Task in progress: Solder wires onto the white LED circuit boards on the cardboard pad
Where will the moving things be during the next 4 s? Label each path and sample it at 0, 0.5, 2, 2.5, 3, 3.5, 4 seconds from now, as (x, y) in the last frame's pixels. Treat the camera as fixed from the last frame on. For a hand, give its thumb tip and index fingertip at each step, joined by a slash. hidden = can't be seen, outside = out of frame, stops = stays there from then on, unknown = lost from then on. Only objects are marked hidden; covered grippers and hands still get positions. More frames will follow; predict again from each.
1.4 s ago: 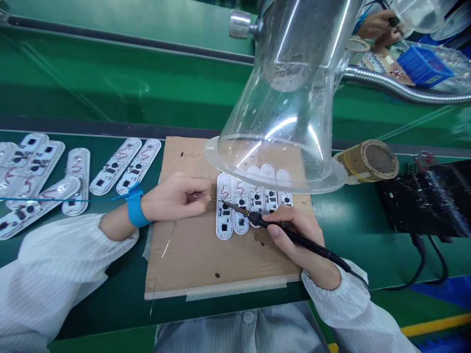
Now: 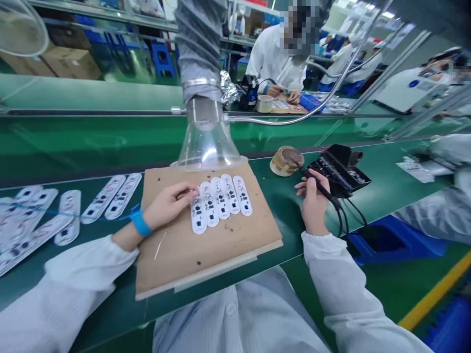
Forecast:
black soldering iron: (317, 183) (268, 188) (243, 203) (247, 203) (279, 181) (360, 188) (412, 174)
thin silver solder wire: (169, 227) (158, 232) hidden hidden (158, 232) (156, 241) hidden
left hand: (199, 195)/(196, 197) (184, 194)/(178, 194) unknown
right hand: (309, 178)/(307, 173) (270, 180)/(261, 188) (237, 204)/(229, 204) (246, 202)/(239, 204) (286, 171)/(276, 180) (368, 182)/(358, 182) (427, 160)/(401, 170)

